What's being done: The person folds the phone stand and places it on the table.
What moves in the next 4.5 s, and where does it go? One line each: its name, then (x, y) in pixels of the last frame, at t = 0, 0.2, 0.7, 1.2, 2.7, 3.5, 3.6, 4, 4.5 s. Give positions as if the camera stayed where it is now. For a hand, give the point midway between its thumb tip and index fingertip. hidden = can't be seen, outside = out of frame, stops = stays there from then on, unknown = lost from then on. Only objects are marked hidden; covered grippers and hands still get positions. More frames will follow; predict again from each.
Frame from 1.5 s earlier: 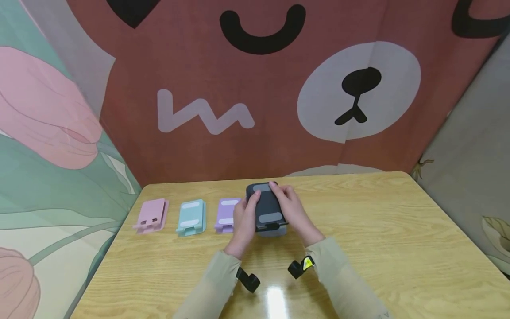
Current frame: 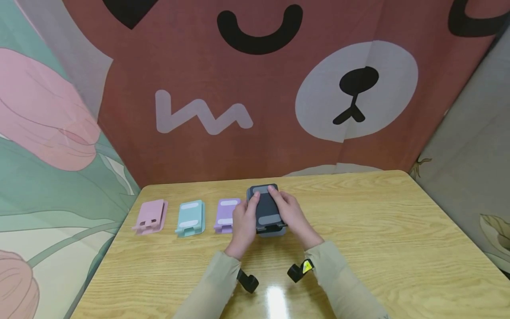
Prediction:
black folding phone stand: (266, 208) (267, 208) (268, 210) (267, 210) (281, 205) (299, 200) (301, 200) (304, 204) (303, 210)
left hand: (262, 198) (263, 198) (264, 201) (264, 200) (265, 198) (261, 197) (259, 196) (255, 192) (253, 188)
right hand: (271, 191) (272, 191) (274, 196) (275, 199) (289, 192) (307, 187) (308, 188) (310, 192) (308, 199)

